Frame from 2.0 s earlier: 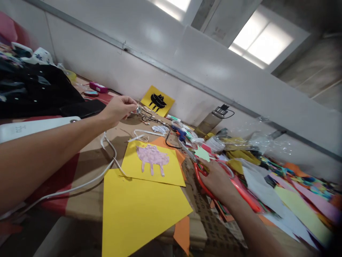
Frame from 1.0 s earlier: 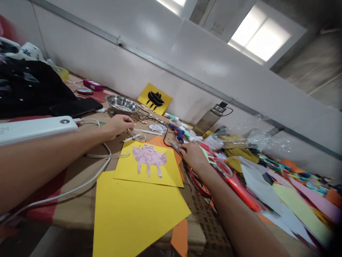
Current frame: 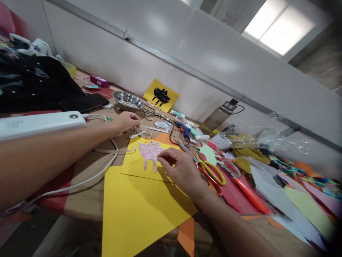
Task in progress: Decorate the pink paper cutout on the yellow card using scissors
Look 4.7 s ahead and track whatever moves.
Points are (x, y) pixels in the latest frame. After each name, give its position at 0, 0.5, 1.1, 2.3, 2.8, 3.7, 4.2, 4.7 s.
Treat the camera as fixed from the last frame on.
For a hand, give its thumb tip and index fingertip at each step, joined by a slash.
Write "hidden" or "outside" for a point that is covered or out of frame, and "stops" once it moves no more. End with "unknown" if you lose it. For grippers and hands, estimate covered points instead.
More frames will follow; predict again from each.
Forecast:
thin rhinestone sticker strip: (139, 132) (139, 132) (139, 132) (158, 132) (156, 136) (157, 136) (150, 134) (141, 134)
left hand: (142, 123)/(140, 124) (142, 124)/(141, 124) (143, 123)/(143, 122) (160, 135)/(157, 135) (162, 126)/(159, 133) (154, 139)/(156, 141) (153, 140)/(156, 142) (152, 129)/(151, 130)
right hand: (160, 160)/(157, 162) (159, 169)/(155, 173) (176, 156)/(169, 156) (166, 134)/(165, 134) (166, 134)/(164, 135) (165, 135)/(162, 135) (171, 131)/(169, 134) (209, 126)/(208, 130)

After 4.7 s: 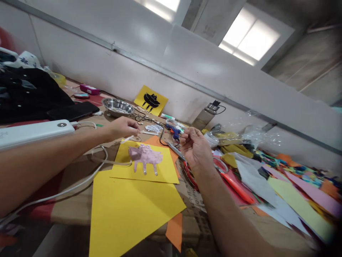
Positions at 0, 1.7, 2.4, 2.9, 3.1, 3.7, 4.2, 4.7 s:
scissors with red and yellow handles: (185, 161) (192, 150) (159, 146) (160, 147) (160, 147) (159, 148) (160, 149) (175, 151)
left hand: (140, 133)/(140, 134) (142, 130)/(141, 130) (143, 134)/(147, 131) (145, 134)/(146, 134) (145, 136)/(147, 135) (145, 136)/(147, 135) (144, 138)/(146, 139) (138, 130)/(136, 130)
right hand: (190, 126)/(191, 130) (192, 153)/(189, 138) (155, 154)/(155, 142) (156, 154)/(156, 143) (156, 154)/(154, 143) (156, 155)/(155, 145) (160, 156)/(159, 147) (179, 157)/(178, 148)

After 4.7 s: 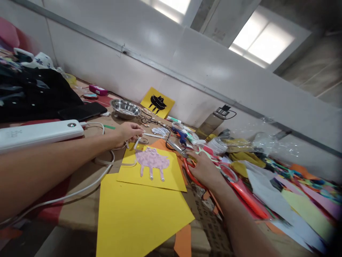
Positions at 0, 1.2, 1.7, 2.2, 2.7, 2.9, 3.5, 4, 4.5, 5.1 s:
right hand: (186, 163)/(186, 153) (177, 146)/(175, 149) (177, 147)/(175, 149) (176, 150)/(174, 150) (179, 146)/(176, 148) (172, 145)/(171, 145) (160, 154)/(158, 155) (158, 157)/(155, 160) (162, 153)/(159, 153) (158, 155)/(156, 157)

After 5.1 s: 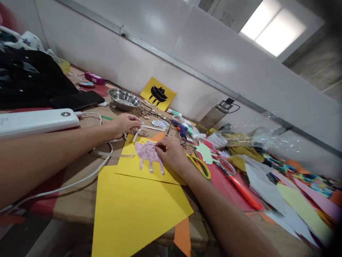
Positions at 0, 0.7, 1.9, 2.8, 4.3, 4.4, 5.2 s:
scissors with red and yellow handles: (189, 156) (189, 156) (173, 132) (164, 137) (182, 151) (182, 152) (179, 152)
yellow card with pink paper cutout: (151, 158) (151, 158) (151, 158) (151, 158) (159, 160) stops
left hand: (142, 124)/(142, 125) (143, 125)/(142, 124) (149, 120)/(147, 123) (157, 125)/(151, 126) (143, 125)/(141, 127) (143, 125)/(141, 127) (149, 140)/(148, 142)
right hand: (157, 148)/(155, 150) (173, 139)/(170, 138) (169, 141)/(170, 125) (162, 149)/(161, 133) (182, 160)/(182, 148) (184, 159)/(182, 148) (175, 141)/(173, 144)

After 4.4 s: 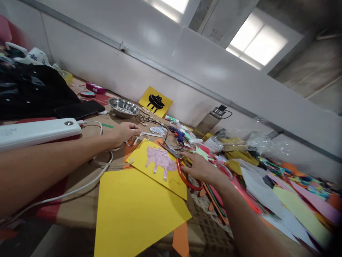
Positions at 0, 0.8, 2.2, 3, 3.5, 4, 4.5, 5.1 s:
scissors with red and yellow handles: (180, 157) (177, 157) (177, 157) (177, 157) (185, 159) (188, 150) (197, 158) (197, 158)
thin rhinestone sticker strip: (138, 138) (142, 142) (143, 143) (142, 143) (142, 147) (141, 140) (137, 141) (147, 147)
left hand: (142, 132)/(141, 134) (148, 147)/(148, 149) (148, 147)/(148, 148) (146, 147)/(147, 149) (143, 150)/(145, 153) (152, 142)/(152, 143) (154, 133)/(148, 137) (155, 147)/(152, 151)
right hand: (182, 165)/(180, 154) (173, 147)/(171, 149) (162, 151)/(159, 152) (180, 148)/(177, 146) (189, 170)/(190, 152) (187, 158)/(188, 145) (176, 143)/(175, 137) (152, 147)/(149, 146)

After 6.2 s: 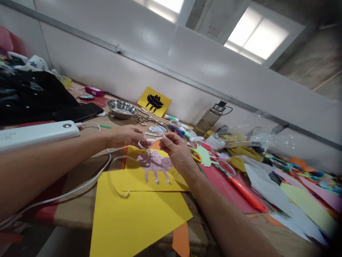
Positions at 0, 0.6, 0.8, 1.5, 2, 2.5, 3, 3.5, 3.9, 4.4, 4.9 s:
scissors with red and yellow handles: (189, 153) (189, 153) (189, 153) (189, 153) (189, 153) (189, 153) (181, 150) (182, 150) (193, 137) (188, 147) (178, 151)
thin rhinestone sticker strip: (149, 143) (152, 137) (145, 140) (146, 142) (140, 145) (134, 147) (132, 139) (134, 138) (133, 138) (143, 141) (147, 138)
left hand: (149, 140)/(146, 142) (148, 133)/(145, 141) (149, 121)/(155, 129) (152, 136)/(157, 139) (157, 136)/(156, 145) (154, 139)/(150, 141) (148, 131)/(144, 133) (147, 131)/(144, 133) (148, 132)/(144, 134) (162, 127)/(158, 128) (160, 139)/(158, 137)
right hand: (162, 138)/(163, 137) (168, 134)/(168, 134) (160, 139)/(160, 137) (156, 141)/(156, 140) (156, 141)/(156, 139) (159, 145)/(159, 131) (185, 162)/(180, 152) (184, 160)/(183, 143) (190, 147)/(189, 132) (178, 156)/(180, 139) (169, 161)/(169, 146)

